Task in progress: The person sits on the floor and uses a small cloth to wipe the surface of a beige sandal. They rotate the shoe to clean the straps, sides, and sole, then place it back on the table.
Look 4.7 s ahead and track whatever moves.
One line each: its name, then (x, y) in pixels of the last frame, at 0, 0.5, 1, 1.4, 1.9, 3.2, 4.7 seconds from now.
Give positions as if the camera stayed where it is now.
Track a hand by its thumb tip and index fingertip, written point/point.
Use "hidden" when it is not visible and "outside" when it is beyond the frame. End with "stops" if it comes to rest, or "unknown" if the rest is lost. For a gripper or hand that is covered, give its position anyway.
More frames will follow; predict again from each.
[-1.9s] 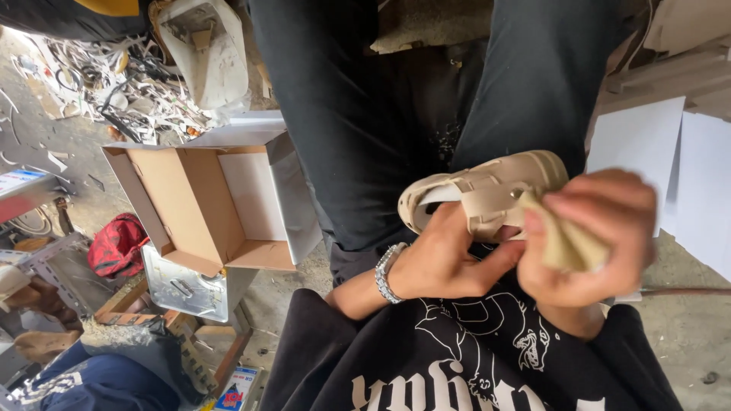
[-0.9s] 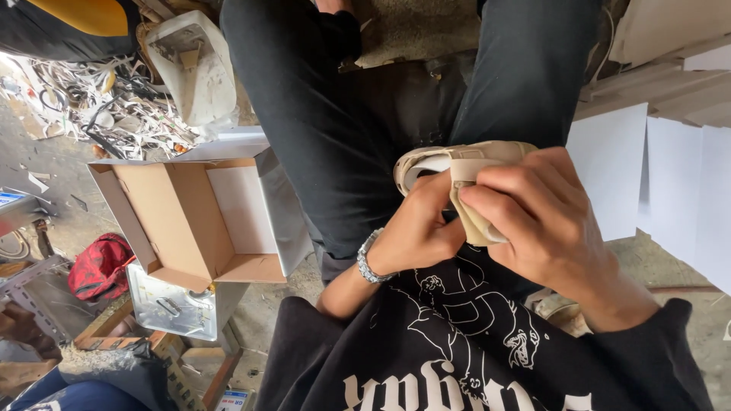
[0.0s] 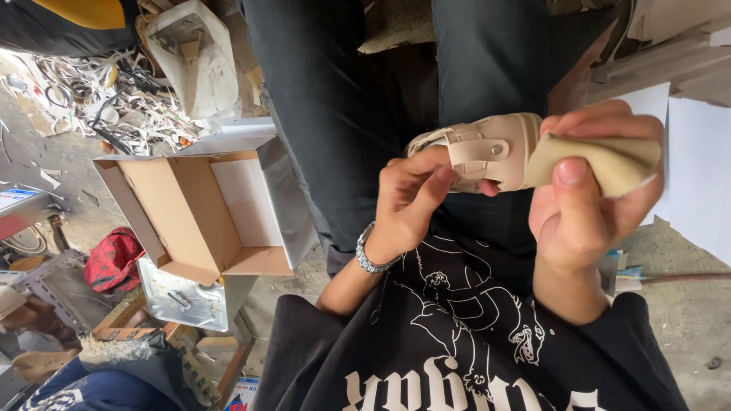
beige sandal: (480, 148) (480, 143) (480, 138) (473, 135) (476, 136) (474, 175) (415, 153)
folded tan cloth: (596, 163) (529, 206) (490, 193) (510, 171) (492, 183) (644, 156) (494, 205)
white paper shoe insert: (444, 147) (436, 142) (436, 147) (433, 147) (437, 144) (444, 140) (406, 131)
left hand: (450, 167)/(482, 156) (453, 170)/(466, 163) (459, 173)/(470, 163) (467, 181)/(472, 171) (462, 173)/(469, 158) (482, 212)/(470, 186) (419, 204)/(386, 183)
right hand: (565, 162)/(577, 139) (504, 192)/(517, 186) (470, 166)/(485, 169) (491, 146)/(508, 142) (475, 154)/(490, 153) (618, 162)/(622, 128) (472, 199)/(482, 183)

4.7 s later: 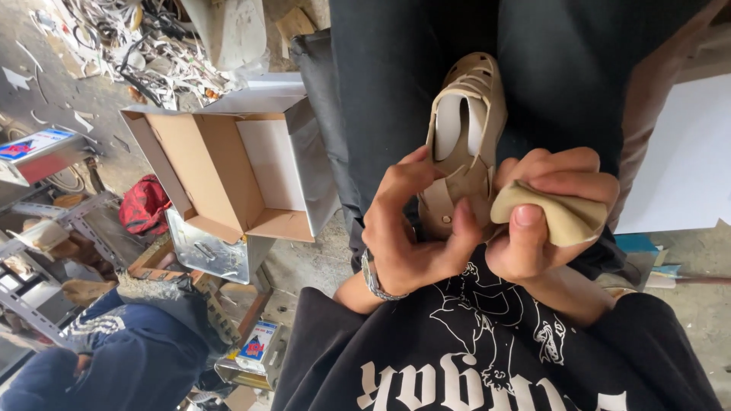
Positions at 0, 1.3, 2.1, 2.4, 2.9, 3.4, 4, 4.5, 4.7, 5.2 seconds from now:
beige sandal: (466, 143) (486, 160) (512, 141) (507, 134) (493, 123) (493, 143) (486, 134) (471, 136) (443, 140) (451, 136)
folded tan cloth: (553, 213) (651, 164) (612, 217) (595, 220) (626, 165) (576, 186) (531, 232) (476, 273) (547, 163) (524, 155)
white paper shoe insert: (459, 116) (478, 129) (507, 127) (501, 120) (484, 106) (483, 122) (477, 123) (452, 126) (423, 121) (430, 146)
left hand: (464, 201)/(428, 175) (495, 193)/(448, 189) (557, 207)/(510, 206) (540, 196)/(493, 201) (510, 201)/(465, 205) (494, 190)/(502, 182) (477, 182)/(470, 212) (401, 189)/(434, 201) (361, 205)/(384, 217) (419, 183)/(444, 171)
right hand: (529, 206)/(541, 185) (655, 155)/(625, 161) (576, 189)/(604, 187) (555, 193)/(578, 192) (601, 158)/(611, 146) (539, 186)/(551, 164) (498, 209)/(512, 201) (445, 251)/(448, 245) (528, 150)/(536, 155) (518, 141)/(508, 142)

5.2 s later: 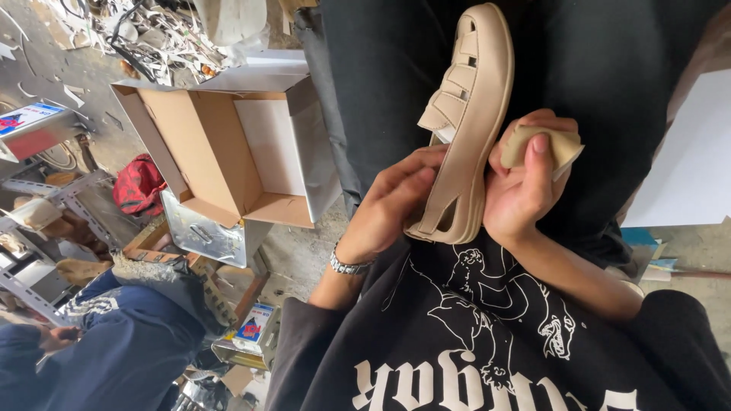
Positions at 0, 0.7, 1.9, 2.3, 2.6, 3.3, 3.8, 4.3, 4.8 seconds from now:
beige sandal: (466, 126) (475, 123) (479, 136) (473, 137) (475, 142) (471, 147) (475, 146) (480, 157) (496, 159)
folded tan cloth: (544, 148) (485, 152) (428, 253) (446, 250) (455, 254) (497, 239) (465, 232) (596, 211) (542, 231)
white paper shoe insert: (443, 135) (451, 141) (456, 153) (450, 147) (450, 148) (446, 143) (448, 149) (453, 160) (477, 171)
left hand: (431, 174)/(456, 162) (453, 206)/(469, 167) (422, 185)/(459, 195) (437, 193)/(451, 199) (440, 191)/(452, 200) (434, 187)/(437, 197) (450, 194)/(446, 200) (476, 204)/(478, 226) (502, 210)/(504, 234)
right hand: (539, 133)/(527, 134) (499, 139)/(484, 128) (433, 240)/(420, 240) (450, 239)/(438, 232) (463, 234)/(446, 226) (489, 248)/(486, 225) (464, 224)/(460, 218) (571, 211)/(582, 198) (523, 214)/(538, 212)

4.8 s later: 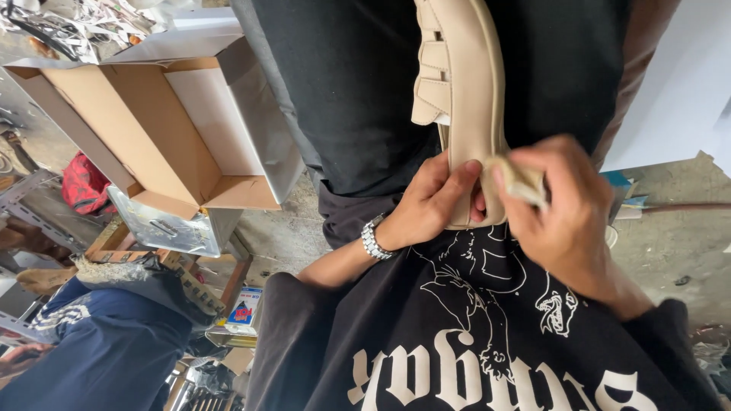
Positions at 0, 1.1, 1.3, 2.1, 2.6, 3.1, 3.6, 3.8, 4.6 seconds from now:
beige sandal: (463, 103) (532, 130) (521, 140) (508, 112) (528, 101) (520, 105) (528, 102) (525, 107) (521, 110)
folded tan cloth: (520, 183) outside outside outside (676, 71) (618, 60) outside (643, 47) (646, 62)
left hand: (474, 164)/(479, 191) (422, 83)/(469, 81) (447, 108)/(526, 39) (497, 85)/outside (573, 37)/outside (561, 37)/outside (561, 40)/outside (563, 46)/outside outside
right hand: (498, 165)/(515, 161) outside outside outside (624, 56)/(667, 37) (598, 17)/(626, 30) outside (614, 9)/(646, 15) (580, 45)/(632, 24)

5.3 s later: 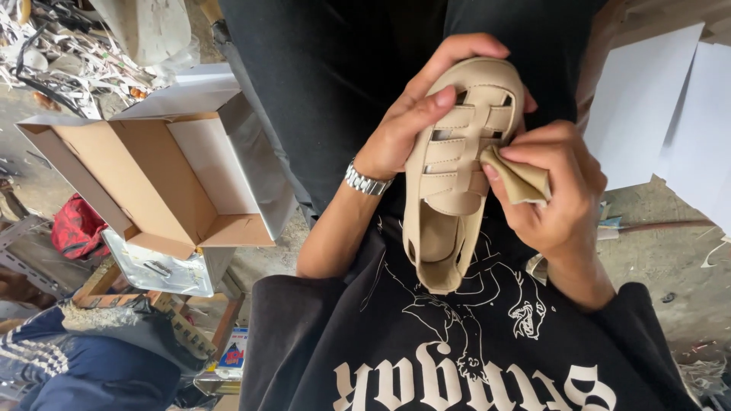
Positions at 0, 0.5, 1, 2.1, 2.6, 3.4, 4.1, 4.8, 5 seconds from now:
beige sandal: (459, 169) (453, 185) (436, 186) (457, 138) (460, 140) (449, 164) (475, 136) (469, 109) (465, 108)
folded tan cloth: (519, 179) (576, 159) (516, 189) (535, 43) (535, 41) (531, 44) (591, 137) (470, 161) (533, 170)
white paper shoe insert: hidden hidden hidden (427, 180) (412, 243) hidden hidden hidden hidden
left hand: (451, 94)/(502, 53) (419, 132)/(467, 82) (389, 120)/(447, 83) (455, 212)/(443, 187) (354, 268)/(323, 286) (396, 193)/(415, 195) (396, 156)/(446, 137) (426, 143)/(465, 119) (438, 148)/(454, 152)
right hand: (489, 160)/(508, 150) (541, 146)/(555, 137) (487, 191)/(497, 173) (510, 34)/(526, 18) (516, 34)/(531, 18) (512, 33)/(526, 25) (566, 134)/(590, 108) (457, 138)/(459, 138) (509, 156)/(519, 151)

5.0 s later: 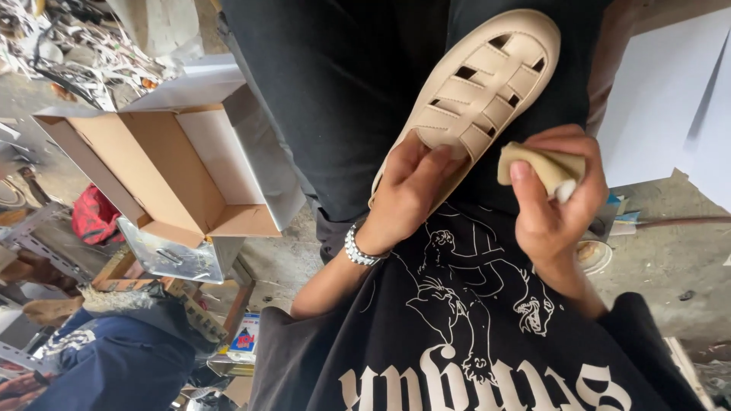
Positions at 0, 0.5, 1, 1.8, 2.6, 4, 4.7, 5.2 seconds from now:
beige sandal: (474, 103) (434, 100) (431, 101) (423, 103) (421, 103) (416, 106) (429, 105) (429, 114)
folded tan cloth: (544, 169) (467, 154) (452, 158) (456, 140) (447, 148) (457, 135) (588, 92) (509, 110)
left hand: (445, 144)/(461, 148) (418, 150)/(423, 167) (421, 136)/(435, 148) (428, 137)/(442, 117) (424, 133)/(436, 118) (428, 136)/(439, 110) (427, 131)/(444, 110) (436, 142)/(462, 124)
right hand: (518, 154)/(530, 149) (448, 128)/(465, 130) (434, 134)/(450, 137) (442, 119)/(456, 123) (431, 141)/(443, 131) (441, 118)/(457, 114) (560, 87)/(604, 56) (489, 116)/(507, 93)

